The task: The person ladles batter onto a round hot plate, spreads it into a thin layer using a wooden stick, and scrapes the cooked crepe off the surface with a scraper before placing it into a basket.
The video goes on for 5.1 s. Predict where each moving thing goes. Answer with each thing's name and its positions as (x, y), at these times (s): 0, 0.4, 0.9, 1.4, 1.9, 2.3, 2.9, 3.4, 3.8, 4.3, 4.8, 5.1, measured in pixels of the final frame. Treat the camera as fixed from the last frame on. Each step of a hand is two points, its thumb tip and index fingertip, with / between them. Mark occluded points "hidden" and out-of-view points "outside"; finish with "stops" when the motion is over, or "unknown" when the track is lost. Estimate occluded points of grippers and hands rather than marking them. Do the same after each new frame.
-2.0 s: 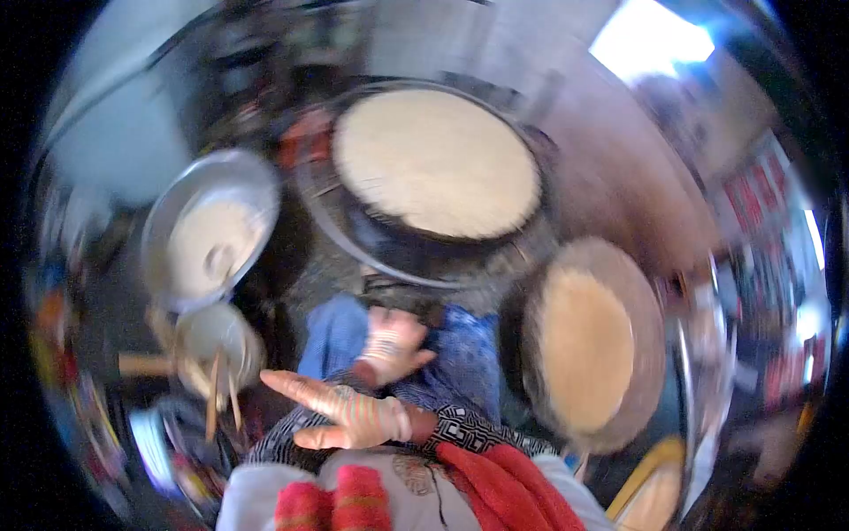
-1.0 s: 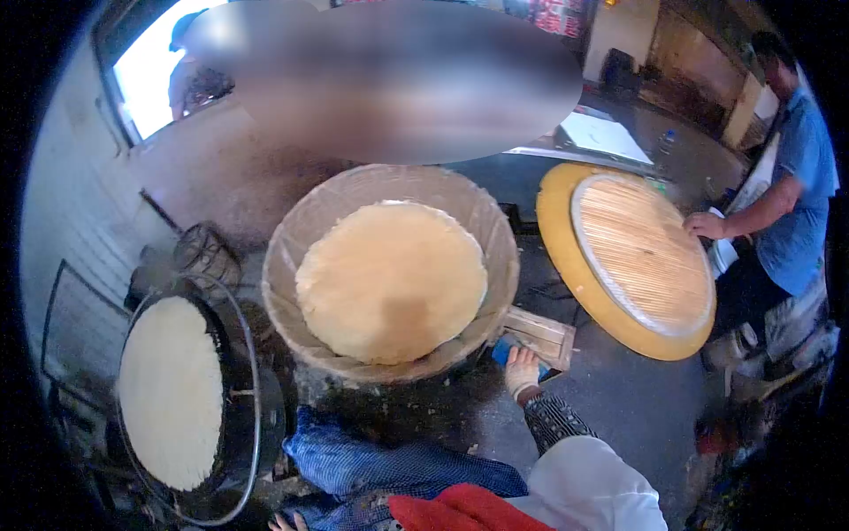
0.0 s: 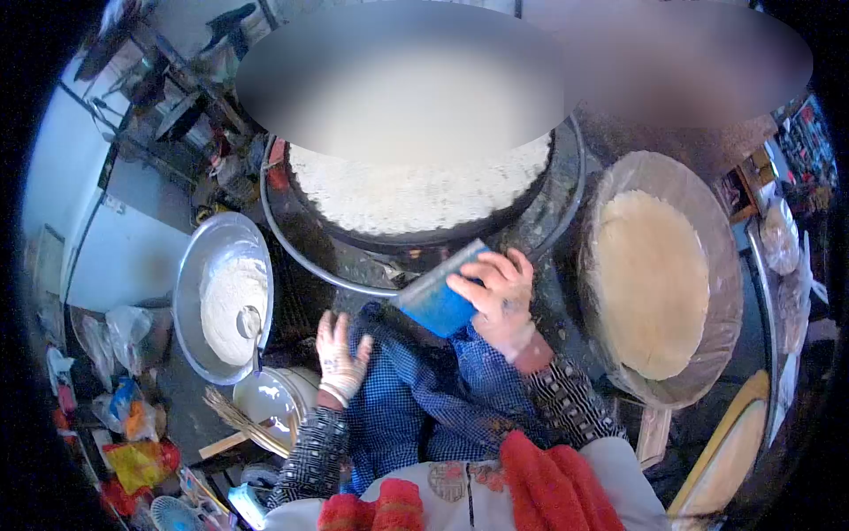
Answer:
blue scraper: (444, 292) (393, 243) (411, 236) (408, 253) (406, 252) (405, 252) (387, 244) (357, 237) (354, 234) (349, 232) (332, 200) (334, 197)
large thin crepe: (418, 159) (418, 159) (418, 159) (418, 159) (418, 159) (418, 159) (407, 132) (405, 131) (408, 134) (409, 137) (418, 110) (422, 109)
round black rotating griddle with metal ring: (419, 166) (419, 166) (408, 141) (410, 145) (410, 145) (410, 145) (410, 145) (410, 145) (420, 155) (423, 161) (420, 133) (420, 133)
left hand: (362, 340)/(340, 314) (270, 259)/(258, 236) (278, 247)/(276, 242) (460, 373)/(459, 341) unknown
right hand: (471, 297)/(451, 280) (419, 249)/(409, 239) (433, 235)/(426, 230) (432, 243)/(426, 238) (427, 234)/(430, 233) (425, 234)/(427, 232) (415, 232)/(405, 228) (393, 233)/(381, 223) (390, 231)/(378, 219) (384, 233)/(374, 220) (357, 206)/(353, 190) (360, 204)/(357, 187)

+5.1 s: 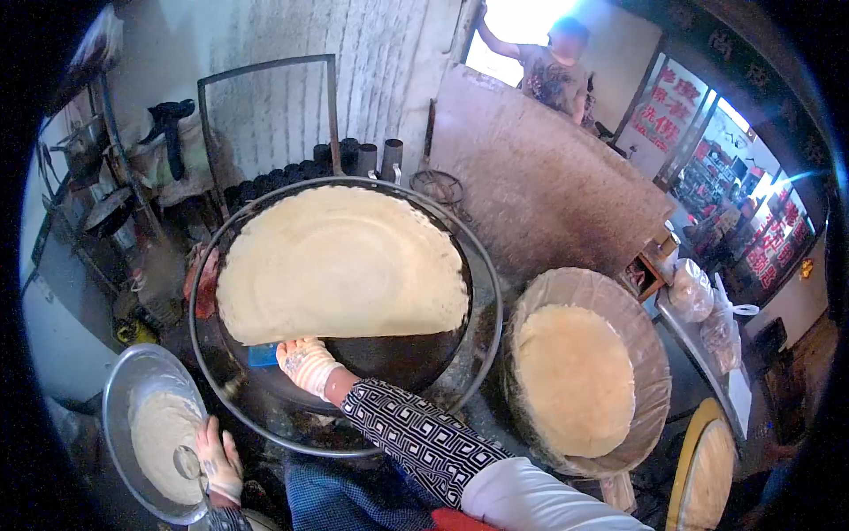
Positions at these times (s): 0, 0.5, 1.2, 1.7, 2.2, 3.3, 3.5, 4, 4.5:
blue scraper: (268, 356) (270, 332) (272, 288) (279, 276) hidden (612, 498) stops
large thin crepe: (342, 265) (336, 255) (352, 251) (367, 265) (334, 279) (332, 285) stops
round black rotating griddle with metal ring: (345, 288) (345, 288) (345, 288) (345, 288) (345, 288) (345, 288) (345, 288) (334, 298) (315, 307)
left hand: (232, 441)/(217, 421) (446, 481)/(437, 468) (350, 493)/(324, 471) (360, 508)/(334, 487) (341, 511)/(318, 491) (365, 501)/(340, 478) (335, 493)/(312, 468) (239, 409)/(226, 386) (470, 481)/(455, 465)
right hand: (291, 363)/(286, 345) (295, 337)/(296, 328) (293, 296)/(292, 284) (300, 286)/(299, 276) (384, 300)/(385, 296) (585, 506)/(604, 498) (597, 503)/(613, 501) (471, 501)/(486, 465) (434, 507)/(437, 471)

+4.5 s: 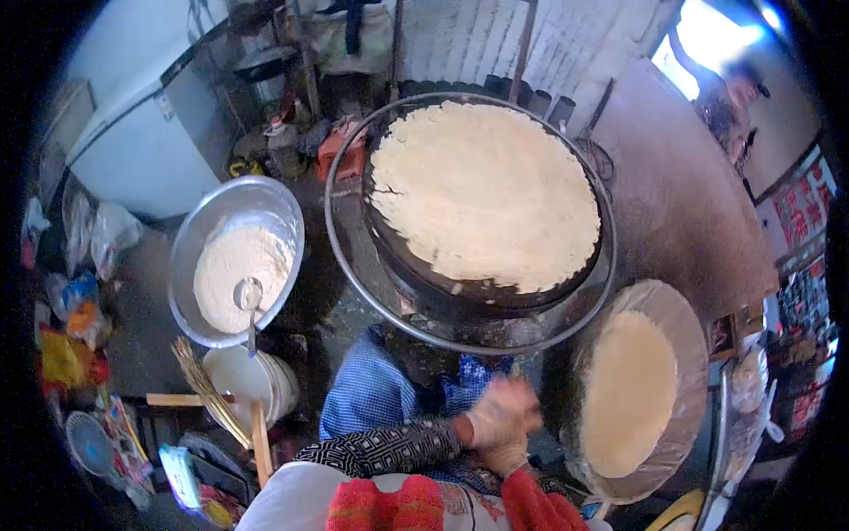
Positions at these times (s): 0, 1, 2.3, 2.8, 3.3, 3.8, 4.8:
large thin crepe: (484, 195) (484, 195) (484, 195) (514, 249) (712, 381) (636, 400) hidden
round black rotating griddle with metal ring: (482, 204) (477, 210) (488, 211) (525, 229) (497, 214) (502, 211) (481, 212)
left hand: (530, 425)/(527, 403) (368, 275)/(358, 268) (452, 268)/(441, 237) (450, 327)/(448, 307) (422, 335)/(406, 322) (408, 337)/(399, 320) outside
right hand: (474, 436)/(500, 404) (447, 313)/(460, 281) (555, 332)/(550, 327) (605, 319)/(603, 314) (776, 332)/(780, 329) (592, 413)/(592, 413) (388, 433)/(390, 425)

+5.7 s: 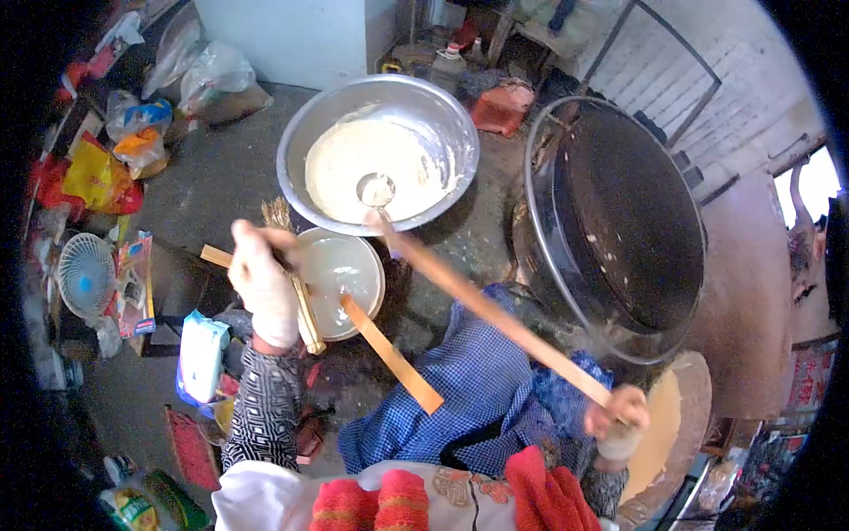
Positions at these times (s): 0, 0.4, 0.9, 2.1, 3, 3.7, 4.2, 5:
long wooden spreading stick: (497, 319) (626, 255) (596, 275) (704, 254) (725, 312) (733, 344) (638, 282) (668, 288)
metal ladle with blue handle: (379, 206) (385, 204) (396, 146) (359, 210) (645, 276) (626, 134) (350, 199) (350, 211)
left hand: (279, 225)/(301, 247) (401, 220)/(403, 236) (386, 176)/(375, 166) (336, 228)/(337, 232) (574, 292)/(616, 279) (569, 252)/(579, 210) (344, 226)/(335, 220) (565, 346)/(577, 317)
right hand: (615, 412)/(601, 404) (572, 366)/(562, 371) (541, 398)/(540, 400) (626, 333)/(627, 338) (654, 341)/(652, 346) (663, 356)/(664, 352) (616, 360)/(617, 365) (629, 344)/(629, 353)

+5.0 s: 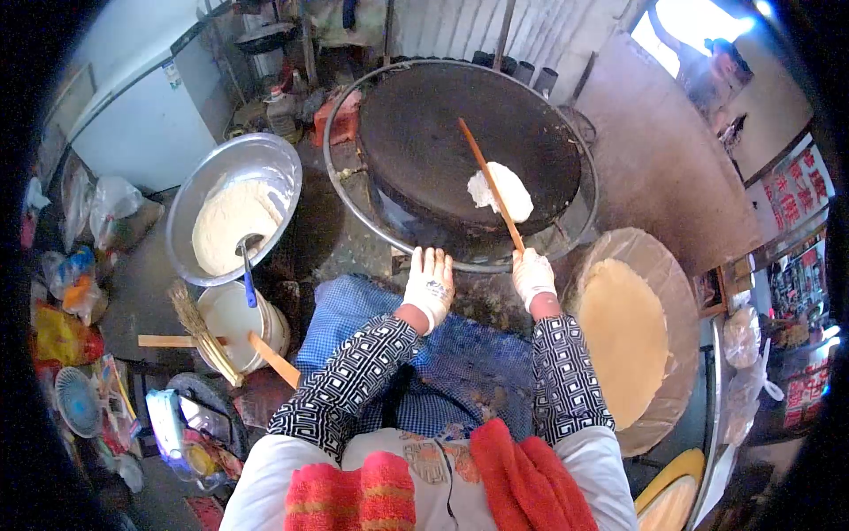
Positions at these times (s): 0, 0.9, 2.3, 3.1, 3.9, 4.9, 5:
long wooden spreading stick: (491, 186) (503, 181) (517, 187) (486, 188) (529, 189) (503, 173) (479, 187)
left hand: (450, 282)/(446, 254) (433, 275)/(425, 248) (361, 224)/(362, 207) (408, 259)/(407, 234) (373, 236)/(370, 213) (396, 261)/(399, 235) (393, 256)/(393, 231)
right hand: (513, 253)/(523, 261) (529, 250)/(535, 257) (541, 249)/(549, 257) (530, 256)/(536, 259) (548, 248)/(554, 255) (525, 241)/(534, 248) (528, 249)/(535, 256)

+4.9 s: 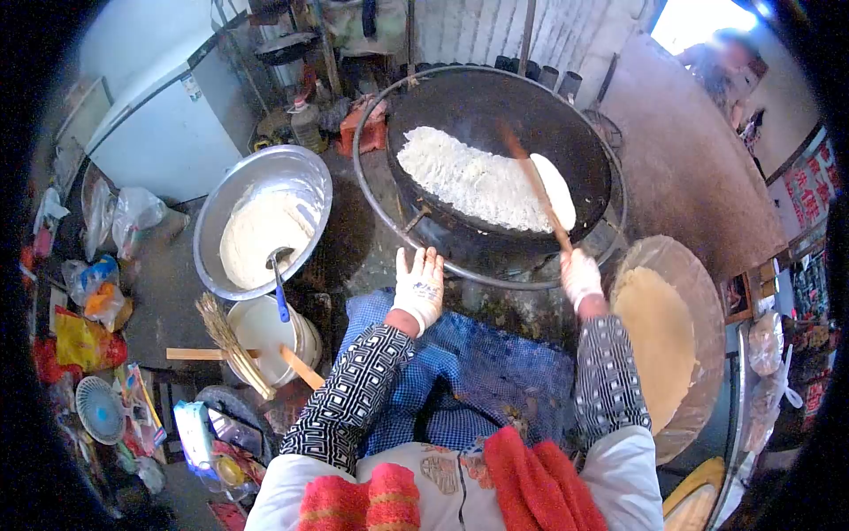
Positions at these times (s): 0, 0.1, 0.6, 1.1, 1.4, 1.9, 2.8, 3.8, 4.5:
round black rotating griddle with metal ring: (499, 159) (497, 159) (504, 159) (487, 164) (488, 160) (495, 157) (510, 164) (522, 160) (527, 168)
long wooden spreading stick: (539, 190) (514, 204) (548, 190) (548, 196) (550, 215) (524, 191) (573, 213) (546, 195) (535, 219)
left hand: (434, 281)/(436, 255) (431, 277)/(431, 251) (407, 259)/(405, 234) (454, 287)/(452, 261) (444, 286)/(446, 263) (415, 274)/(412, 246) (407, 263)/(408, 236) (415, 263)/(413, 239) (487, 310)/(483, 280)
right hand: (561, 259)/(570, 265) (563, 267)/(570, 273) (571, 257)/(579, 264) (570, 259)/(579, 267) (567, 264)/(576, 271) (551, 256)/(560, 263) (589, 269)/(596, 275) (576, 268)/(582, 275) (582, 283)/(590, 288)

